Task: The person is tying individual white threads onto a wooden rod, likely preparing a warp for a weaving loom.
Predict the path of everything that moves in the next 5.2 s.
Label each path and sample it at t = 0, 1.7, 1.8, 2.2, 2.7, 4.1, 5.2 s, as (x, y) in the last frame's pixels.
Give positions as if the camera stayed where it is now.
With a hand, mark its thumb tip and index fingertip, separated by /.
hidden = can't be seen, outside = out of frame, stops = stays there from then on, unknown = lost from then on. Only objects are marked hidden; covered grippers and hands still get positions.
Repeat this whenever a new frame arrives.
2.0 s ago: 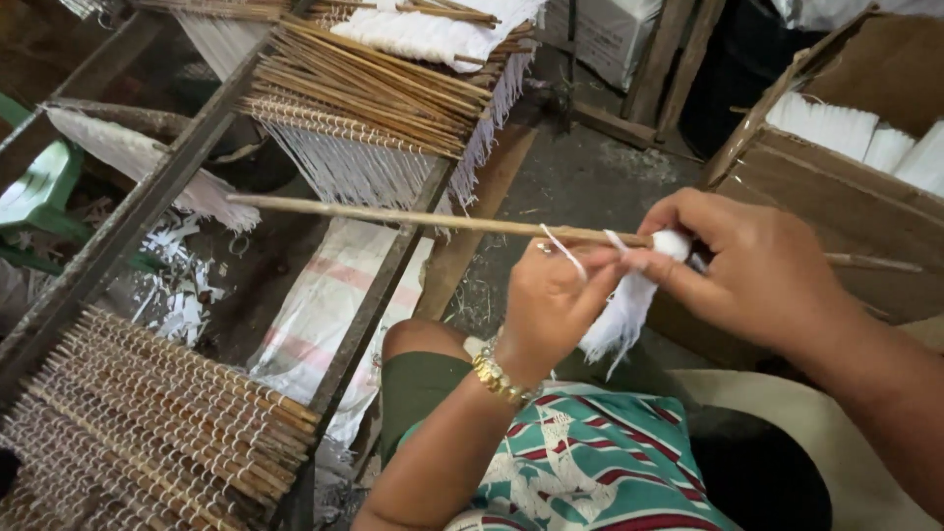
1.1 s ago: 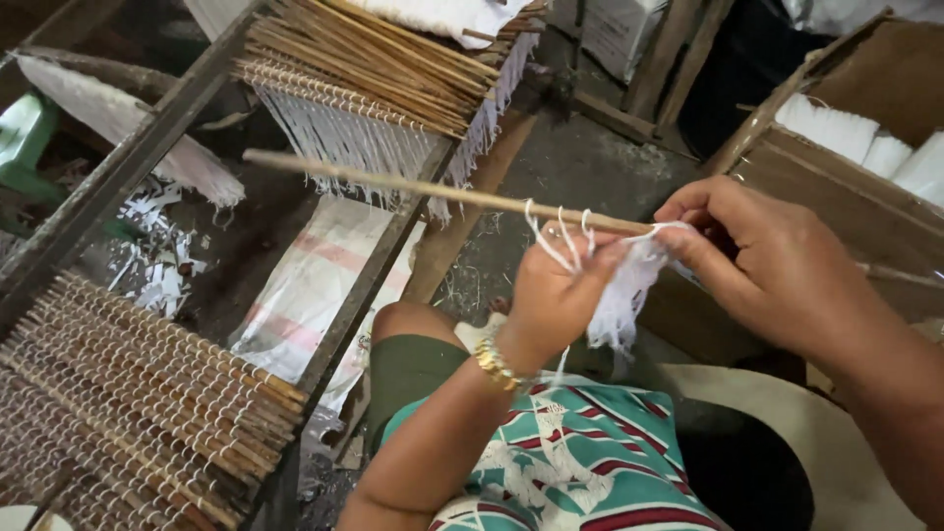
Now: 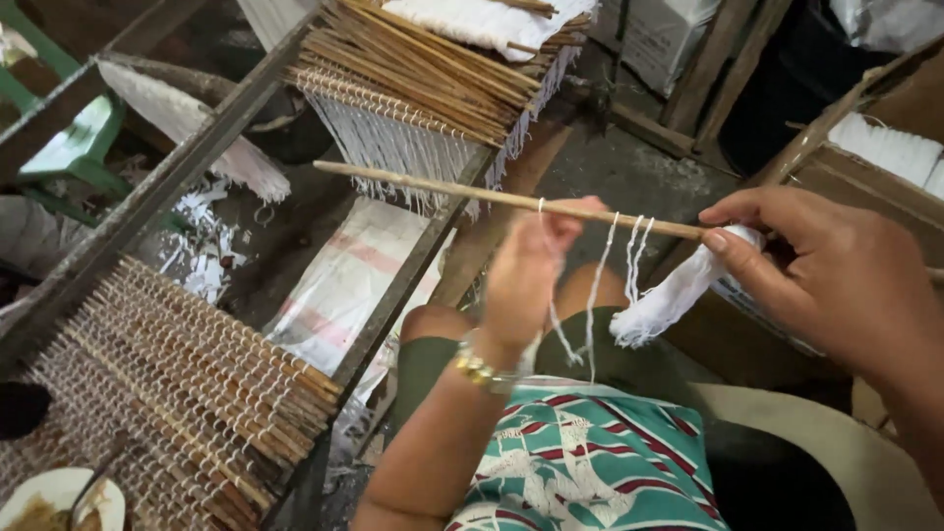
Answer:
long wooden rod: (619, 220) hidden (677, 188) (619, 211) (588, 192) (585, 201) (587, 185)
bundle of white threads: (681, 288) hidden (727, 262) (680, 297) (711, 276) (696, 295) (682, 287)
left hand: (536, 222)/(577, 235) (593, 279)/(600, 278) (664, 241)/(684, 230) (677, 250)/(657, 223) (692, 260)/(682, 238) (671, 242)/(684, 239) (611, 219)/(614, 239)

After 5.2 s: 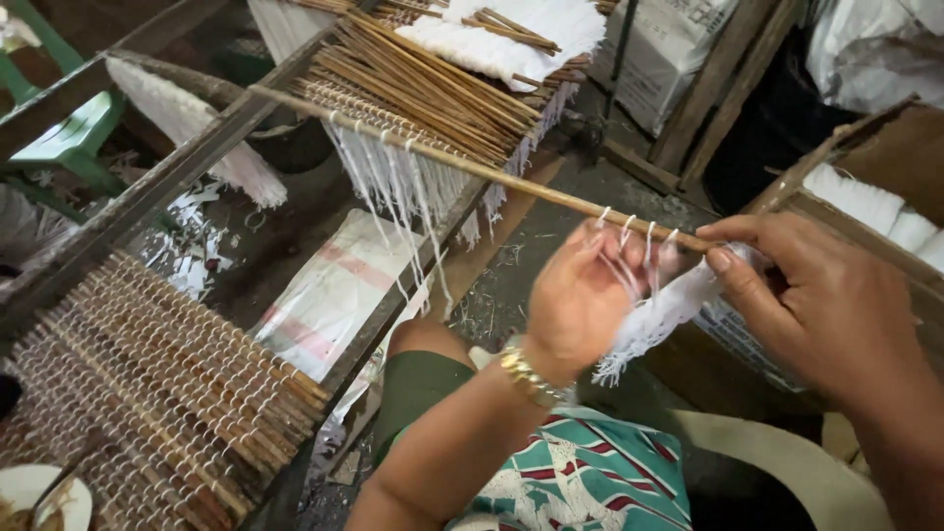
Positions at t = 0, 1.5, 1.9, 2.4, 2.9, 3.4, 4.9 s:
long wooden rod: (583, 207) (594, 219) (591, 221) (568, 215) (524, 209) (512, 187) (496, 188)
bundle of white threads: (667, 307) (698, 304) (701, 319) (696, 293) (696, 316) stops
left hand: (604, 239)/(607, 257) (683, 257)/(707, 241) (520, 277)/(530, 256) (688, 277)/(685, 267) (704, 292)/(701, 278) (700, 301)/(677, 269) (665, 247)/(669, 238)
right hand: (721, 259)/(706, 237) (748, 270)/(737, 256) (768, 255)/(738, 241) (729, 263)/(725, 246) (739, 260)/(735, 255) (735, 262)/(732, 253) (728, 254)/(746, 257)

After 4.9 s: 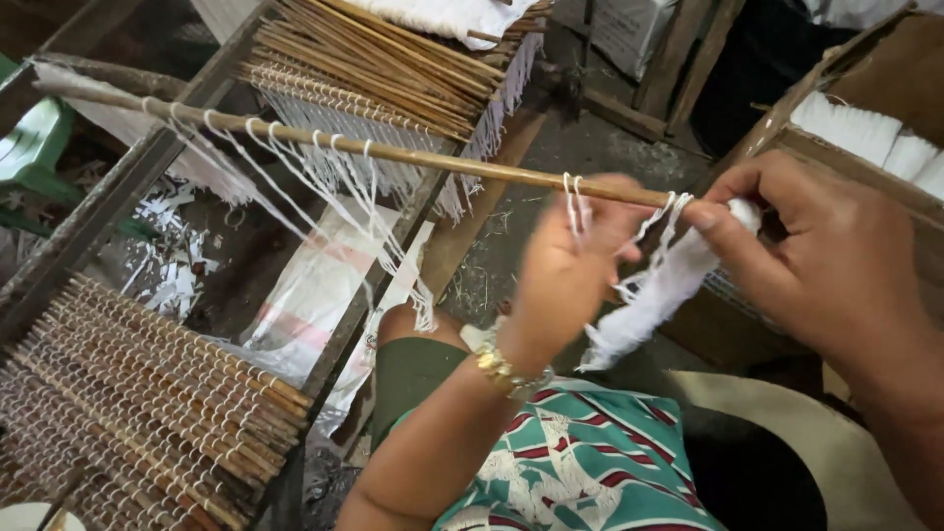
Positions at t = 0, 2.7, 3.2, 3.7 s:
long wooden rod: (443, 162) hidden (626, 31) (531, 48)
bundle of white threads: (667, 283) hidden (820, 239) (806, 213)
left hand: (627, 210)/(634, 198) (518, 329)/(516, 328) (719, 119)/(733, 90) (678, 130)/(656, 116)

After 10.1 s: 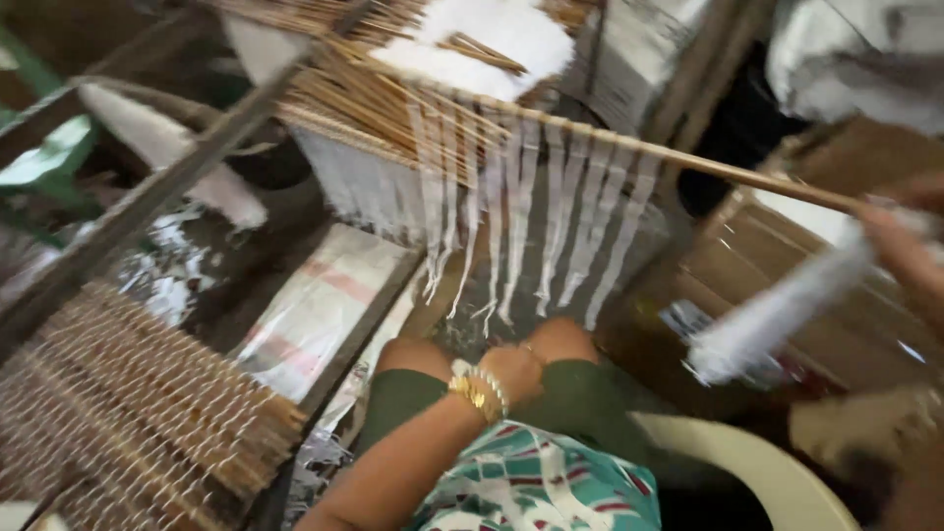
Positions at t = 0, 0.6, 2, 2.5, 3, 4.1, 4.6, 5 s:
long wooden rod: (642, 148) (542, 184) (527, 170) (490, 158) (486, 171) (485, 153) (502, 149) (559, 111)
bundle of white threads: (782, 302) (677, 309) (689, 290) (679, 306) (669, 309) (688, 299) (674, 276) (699, 275)
left hand: (571, 368)/(561, 357) (647, 235)/(664, 235) (686, 259)/(706, 252) (637, 218)/(652, 230) (678, 250)/(694, 253) (606, 219)/(617, 239) (554, 187)/(564, 209) (522, 290)/(536, 323)
right hand: (843, 215)/(852, 204) (736, 247)/(746, 239) (695, 247)/(723, 238) (735, 229)/(732, 232) (731, 242)/(723, 235) (718, 243)/(711, 230) (714, 228)/(711, 220) (766, 186)/(766, 183)

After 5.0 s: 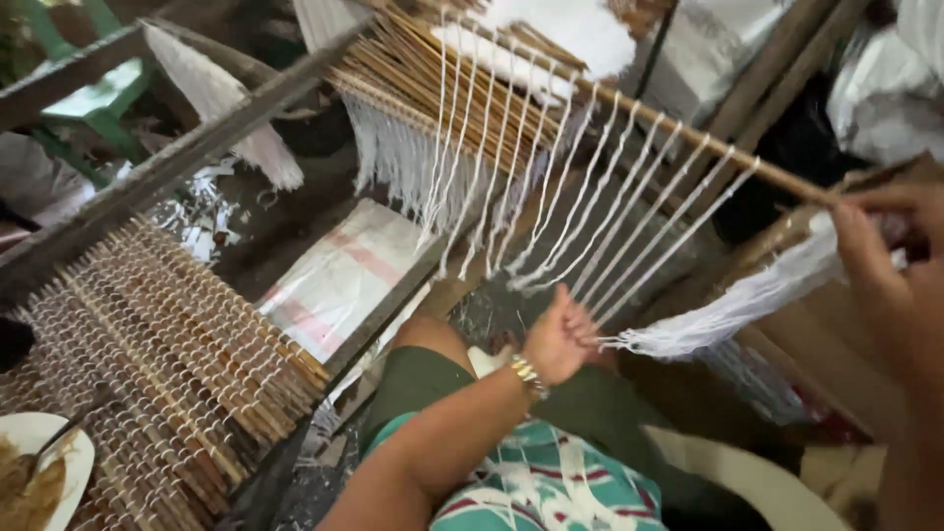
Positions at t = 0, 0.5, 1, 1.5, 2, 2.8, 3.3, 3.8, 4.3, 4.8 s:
long wooden rod: (634, 109) (572, 167) (527, 145) (517, 129) (500, 113) (509, 118) (419, 124) (213, 116) (267, 126) (260, 82)
bundle of white threads: (752, 295) (740, 299) (709, 313) (726, 302) (744, 309) (735, 310) (694, 296) (789, 365) (567, 402) (567, 402)
left hand: (557, 286)/(568, 321) (714, 256)/(736, 262) (718, 253)/(730, 250) (697, 235)/(707, 229) (734, 273)/(725, 247) (712, 239)/(731, 249) (602, 185)/(625, 188) (365, 141)/(395, 143) (427, 164)/(455, 159) (557, 203)/(570, 187)
right hand: (843, 213)/(843, 210) (789, 261)/(775, 250) (780, 249)/(765, 237) (772, 248)/(772, 243) (810, 238)/(783, 236) (789, 252)/(782, 234) (818, 264)/(794, 251) (663, 351)/(651, 340) (619, 244)/(609, 235) (581, 171)/(584, 159)

